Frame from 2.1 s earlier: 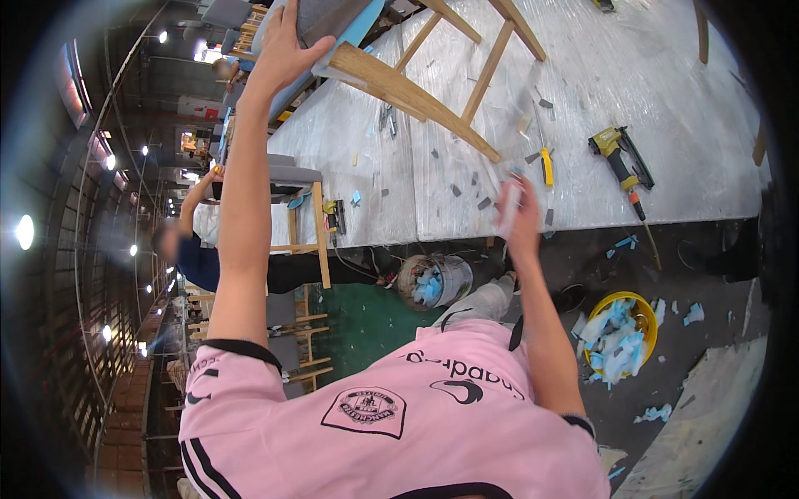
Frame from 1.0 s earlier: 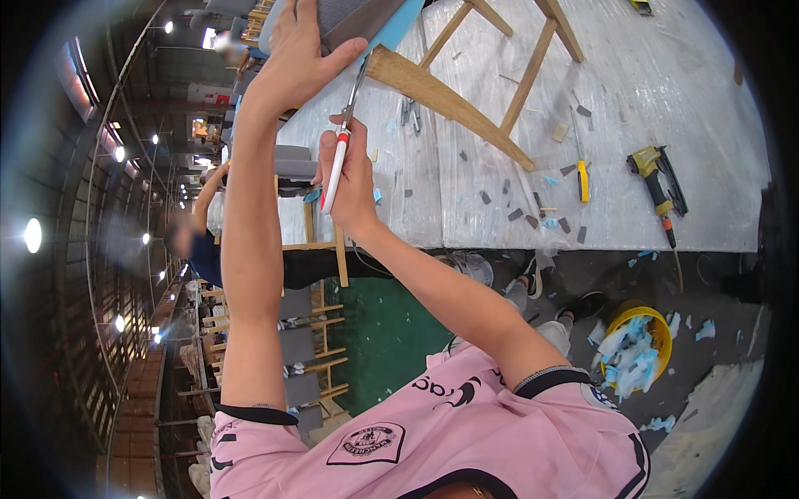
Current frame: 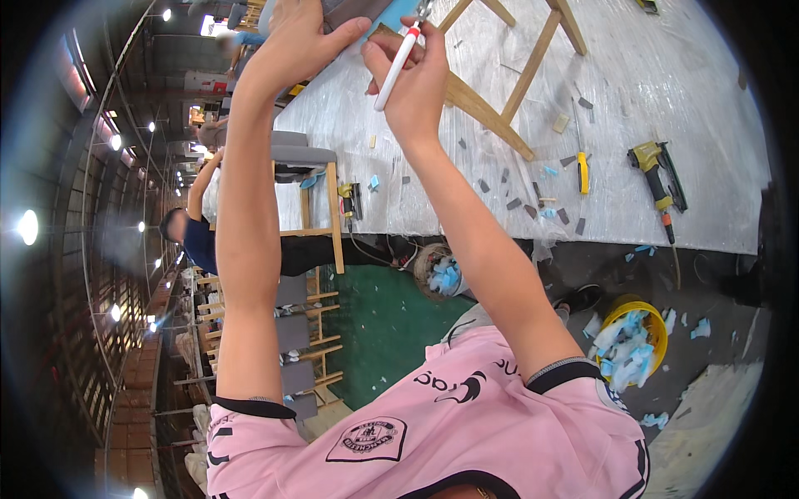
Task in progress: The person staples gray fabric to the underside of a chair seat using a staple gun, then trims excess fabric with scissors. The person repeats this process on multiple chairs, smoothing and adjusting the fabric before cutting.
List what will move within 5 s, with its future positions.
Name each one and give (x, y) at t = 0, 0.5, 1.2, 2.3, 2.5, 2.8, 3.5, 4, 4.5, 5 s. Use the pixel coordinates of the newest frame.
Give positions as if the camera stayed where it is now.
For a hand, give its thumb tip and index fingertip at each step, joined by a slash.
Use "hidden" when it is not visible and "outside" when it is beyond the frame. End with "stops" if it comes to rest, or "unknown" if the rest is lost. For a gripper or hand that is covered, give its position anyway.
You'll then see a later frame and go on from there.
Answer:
red and white scissors: (413, 30) (402, 23) (610, 166) hidden hidden hidden hidden hidden hidden hidden
gray upholstered wooden chair: (375, 15) (371, 13) outside outside outside stops
left hand: (357, 24)/outside (356, 25)/outside outside unknown
right hand: (367, 45)/(404, 24) (362, 43)/(398, 20) (592, 163)/(594, 163) unknown

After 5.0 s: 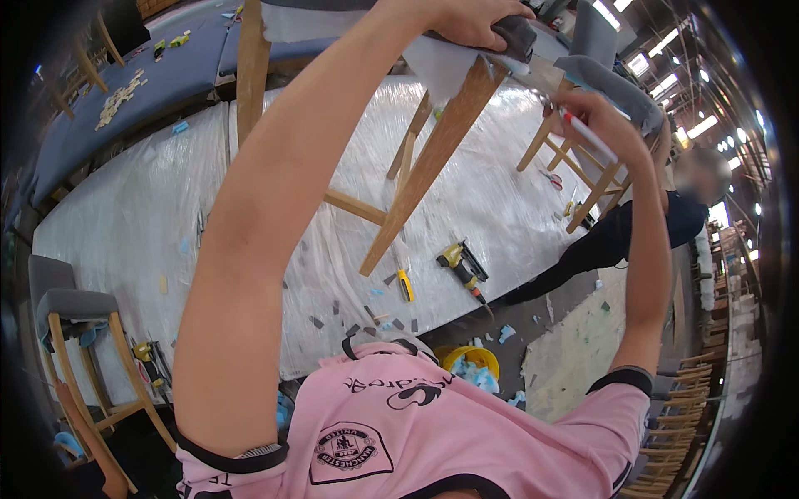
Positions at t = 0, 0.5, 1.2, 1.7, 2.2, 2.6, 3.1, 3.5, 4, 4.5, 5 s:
red and white scissors: (562, 112) (476, 80) (436, 303) (435, 328) (457, 302) (443, 283) (447, 300) (459, 290) (453, 288) (453, 286) (476, 299)
gray upholstered wooden chair: (452, 60) outside (371, 78) (390, 103) stops
left hand: (499, 45)/(526, 12) (478, 55)/(510, 18) (357, 224)/(383, 194) (352, 256)/(354, 233) (346, 238)/(351, 236) (383, 232)/(363, 217) (369, 226)/(353, 219) (362, 220)/(338, 221) (346, 226)/(341, 220) (359, 213)/(347, 205) (377, 233)/(369, 223)
right hand: (547, 129)/(550, 108) (459, 87)/(493, 68) (434, 303)/(440, 300) (430, 326)/(433, 323) (450, 299)/(450, 294) (436, 287)/(434, 281) (441, 305)/(438, 298) (451, 293)/(449, 287) (447, 293)/(445, 287) (447, 292)/(444, 285) (472, 307)/(469, 298)

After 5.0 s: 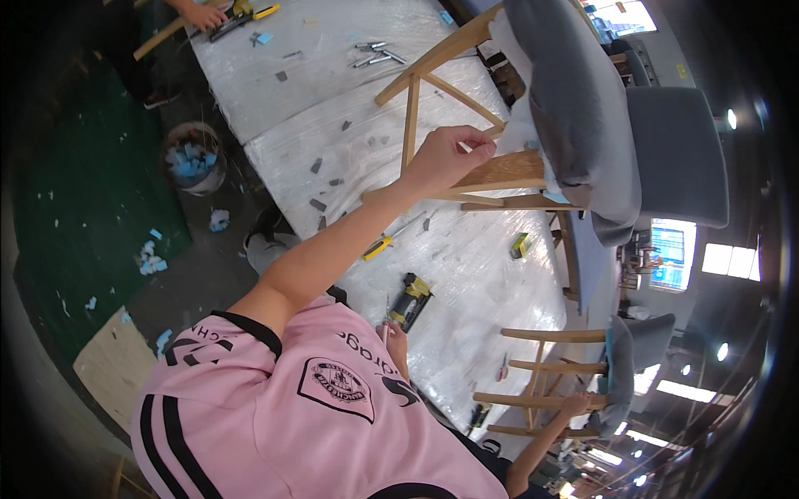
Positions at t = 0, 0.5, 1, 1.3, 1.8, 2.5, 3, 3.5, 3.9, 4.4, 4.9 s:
red and white scissors: (386, 328) (382, 328) (356, 325) (362, 294) (541, 206) (524, 205) (525, 202) (400, 308) (372, 310) (400, 253) (460, 216)
gray upholstered wooden chair: (581, 137) (581, 137) (581, 137) (581, 137) (573, 136) (561, 140) (566, 120) (568, 124) (548, 135) stops
left hand: (493, 152)/(489, 150) (535, 161)/(528, 150) (413, 129)/(400, 126) (298, 178)/(280, 178) (552, 105)/(508, 114) (497, 132)/(480, 142) (518, 151)/(504, 159) (517, 168)/(516, 147) (527, 244)/(524, 231) (546, 193)/(554, 183) (543, 208)/(550, 188)
right hand: (377, 326)/(382, 321) (380, 319)/(378, 320) (357, 319)/(361, 318) (365, 288)/(368, 288) (544, 184)/(531, 186) (531, 182)/(533, 184) (526, 184)/(537, 180) (396, 297)/(402, 293) (385, 298)/(392, 298) (394, 230)/(424, 241) (461, 196)/(476, 201)

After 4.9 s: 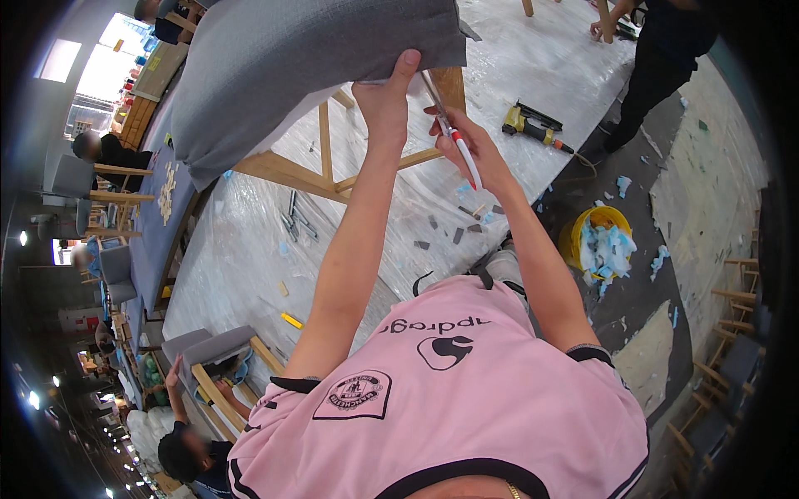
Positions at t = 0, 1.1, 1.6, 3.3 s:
red and white scissors: (452, 131) (452, 112) (448, 110) (493, 176)
gray upholstered wooden chair: (318, 56) (311, 70) (309, 70) (303, 93)
left hand: (419, 56)/(383, 40) (416, 53)/(387, 42) (419, 53)/(398, 46) (419, 62)/(406, 50)
right hand: (433, 139)/(429, 114) (431, 122)/(429, 101) (427, 118)/(426, 98) (476, 184)/(477, 170)

